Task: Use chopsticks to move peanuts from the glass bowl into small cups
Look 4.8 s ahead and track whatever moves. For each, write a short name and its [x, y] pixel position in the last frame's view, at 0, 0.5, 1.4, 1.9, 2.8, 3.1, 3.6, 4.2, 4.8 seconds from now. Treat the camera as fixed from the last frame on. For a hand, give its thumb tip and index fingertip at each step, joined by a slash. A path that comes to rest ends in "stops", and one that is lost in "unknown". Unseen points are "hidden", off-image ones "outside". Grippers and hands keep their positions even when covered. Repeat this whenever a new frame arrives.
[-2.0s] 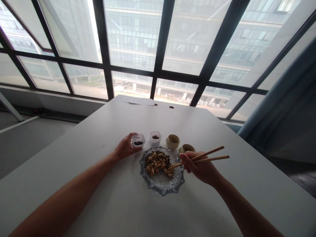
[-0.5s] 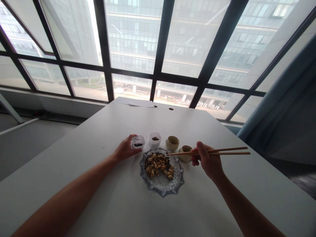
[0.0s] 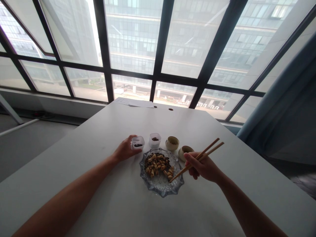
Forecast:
pair of wooden chopsticks: [197, 161] [205, 153] [188, 146] [164, 147] [177, 175] [192, 162] [193, 159] [194, 187] [213, 161]
left hand: [141, 150]/[138, 137] [141, 150]/[138, 137] [140, 150]/[138, 137] [141, 151]/[140, 138] [141, 150]/[138, 138] [141, 150]/[138, 138] [141, 150]/[138, 138] [140, 150]/[138, 138] [143, 144]/[138, 130]
right hand: [185, 154]/[188, 167] [195, 144]/[192, 155] [174, 138]/[171, 147] [150, 143]/[158, 152] [159, 167]/[169, 172] [172, 154]/[176, 165] [187, 147]/[186, 155] [180, 176]/[176, 177] [204, 148]/[195, 154]

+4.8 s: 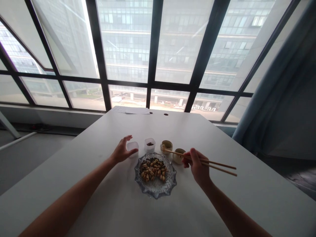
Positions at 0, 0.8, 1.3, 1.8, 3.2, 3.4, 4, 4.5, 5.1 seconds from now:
pair of wooden chopsticks: [200, 161] [226, 152] [222, 150] [190, 168] [186, 169] [186, 170] [187, 170] [188, 161] [187, 180]
left hand: [138, 149]/[133, 136] [185, 166]/[183, 149] [183, 165]/[181, 150] [148, 140]/[146, 136] [133, 149]/[132, 143] [133, 149]/[132, 143] [132, 148]/[132, 143] [133, 149]/[132, 143] [135, 155]/[131, 143]
right hand: [192, 149]/[185, 155] [216, 141]/[211, 149] [218, 139]/[206, 151] [177, 162]/[182, 172] [173, 162]/[175, 172] [172, 163]/[174, 173] [172, 162]/[174, 172] [184, 150]/[182, 159] [178, 167]/[174, 175]

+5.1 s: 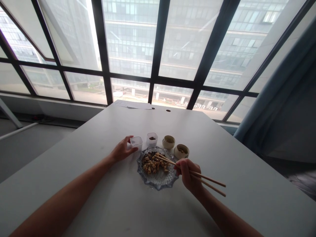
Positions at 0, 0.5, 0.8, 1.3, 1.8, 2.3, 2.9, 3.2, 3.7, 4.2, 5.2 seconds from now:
pair of wooden chopsticks: [190, 173] [192, 172] [190, 159] [192, 159] [192, 158] [190, 160] [192, 161] [194, 162] [209, 155] [211, 154] [194, 161]
left hand: [137, 148]/[133, 137] [136, 150]/[134, 139] [135, 149]/[134, 138] [134, 148]/[132, 138] [134, 149]/[131, 136] [135, 150]/[131, 135] [136, 148]/[132, 134] [137, 148]/[132, 134] [166, 145]/[165, 133] [170, 150]/[170, 136] [169, 147]/[168, 135]
right hand: [181, 160]/[177, 169] [185, 159]/[179, 164] [189, 148]/[183, 156] [191, 149]/[184, 156] [190, 149]/[184, 156] [189, 149]/[183, 156] [190, 150]/[184, 157] [189, 151]/[183, 157] [207, 143]/[199, 150] [209, 143]/[201, 149] [187, 150]/[184, 163]

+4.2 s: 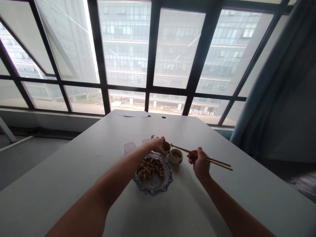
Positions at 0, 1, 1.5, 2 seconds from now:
pair of wooden chopsticks: [201, 157] [184, 163] [183, 166] hidden
left hand: [164, 155]/[164, 142] [164, 152]/[162, 141] [126, 142]/[126, 140] [130, 149]/[128, 143]
right hand: [199, 146]/[192, 153] [177, 153]/[176, 166] [172, 158]/[172, 168] unknown

